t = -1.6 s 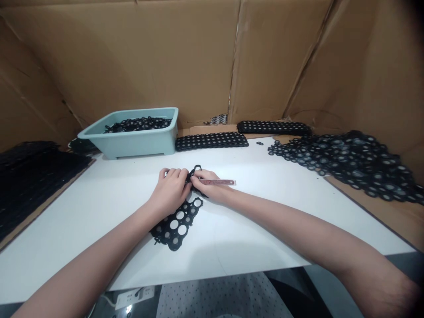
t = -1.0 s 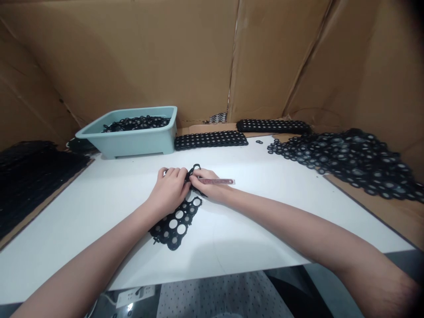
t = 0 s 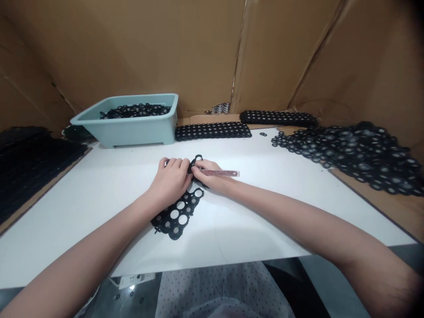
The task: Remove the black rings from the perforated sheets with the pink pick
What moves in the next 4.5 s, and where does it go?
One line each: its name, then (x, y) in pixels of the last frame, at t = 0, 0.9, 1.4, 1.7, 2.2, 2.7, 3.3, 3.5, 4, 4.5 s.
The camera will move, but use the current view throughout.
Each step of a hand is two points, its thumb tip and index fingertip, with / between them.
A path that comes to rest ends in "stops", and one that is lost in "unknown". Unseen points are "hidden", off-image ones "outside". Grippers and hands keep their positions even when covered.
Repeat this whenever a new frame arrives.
pink pick: (217, 172) (218, 172) (218, 171) (217, 171) (220, 173) (219, 173) (218, 172) (217, 174) (225, 158) (224, 156)
black perforated ring sheet: (180, 204) (180, 205) (180, 205) (179, 204) (178, 201) (178, 201) (179, 202) (178, 204) (179, 196) (177, 193)
left hand: (191, 173)/(189, 172) (191, 175)/(189, 171) (190, 173)/(188, 172) (191, 172)/(187, 171) (187, 167)/(184, 172) (187, 164)/(182, 172) (183, 168)/(184, 174) (182, 169)/(185, 173) (180, 165)/(183, 169) (187, 163)/(185, 166)
right hand: (193, 167)/(199, 175) (192, 168)/(199, 176) (192, 167)/(199, 176) (192, 166)/(199, 176) (194, 163)/(202, 175) (194, 163)/(202, 176) (192, 165)/(202, 176) (191, 168)/(201, 177) (199, 154)/(205, 167) (199, 157)/(201, 168)

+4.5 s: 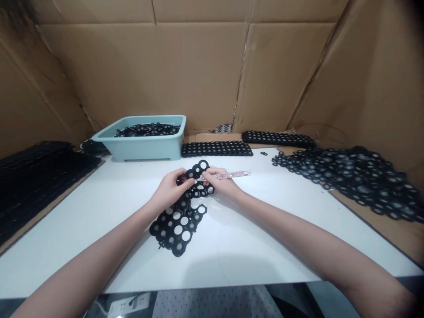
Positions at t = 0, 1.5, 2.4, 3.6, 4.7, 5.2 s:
pink pick: (227, 175) (219, 184) (226, 169) (226, 167) (226, 167) (223, 173)

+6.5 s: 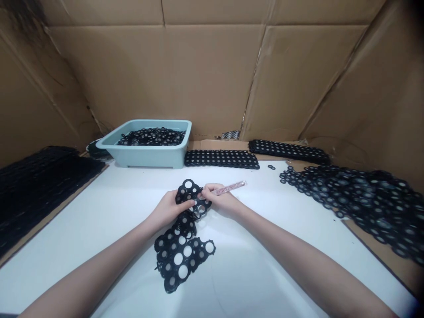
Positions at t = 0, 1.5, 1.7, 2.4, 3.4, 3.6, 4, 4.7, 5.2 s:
pink pick: (227, 188) (221, 199) (229, 188) (225, 198) (227, 193) (227, 197) (224, 206) (223, 193) (222, 195)
black perforated ring sheet: (184, 233) (187, 236) (189, 235) (189, 238) (194, 236) stops
right hand: (202, 191)/(207, 200) (200, 192)/(208, 201) (203, 186)/(207, 196) (200, 193)/(205, 203) (203, 187)/(207, 194) (201, 190)/(202, 197) (200, 192)/(201, 200) (225, 183)/(220, 180) (201, 196)/(199, 193)

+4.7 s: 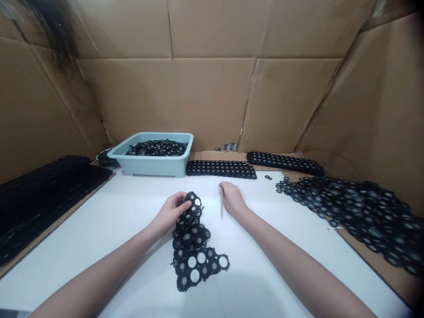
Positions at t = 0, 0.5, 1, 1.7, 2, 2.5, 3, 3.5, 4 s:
black perforated ring sheet: (192, 240) (192, 241) (196, 233) (196, 218) (196, 208) (194, 205) (190, 214) (194, 214) (194, 214)
left hand: (193, 201)/(193, 203) (196, 207)/(200, 199) (193, 200)/(198, 199) (192, 174)/(194, 170) (194, 164)/(198, 161) (192, 165)/(196, 165) (194, 173)/(190, 180) (200, 175)/(198, 184) (191, 162)/(201, 175)
right hand: (224, 191)/(219, 189) (201, 202)/(199, 200) (215, 188)/(219, 194) (209, 159)/(209, 163) (204, 155)/(198, 155) (197, 168)/(187, 157) (194, 176)/(194, 176) (205, 154)/(202, 159) (191, 171)/(186, 168)

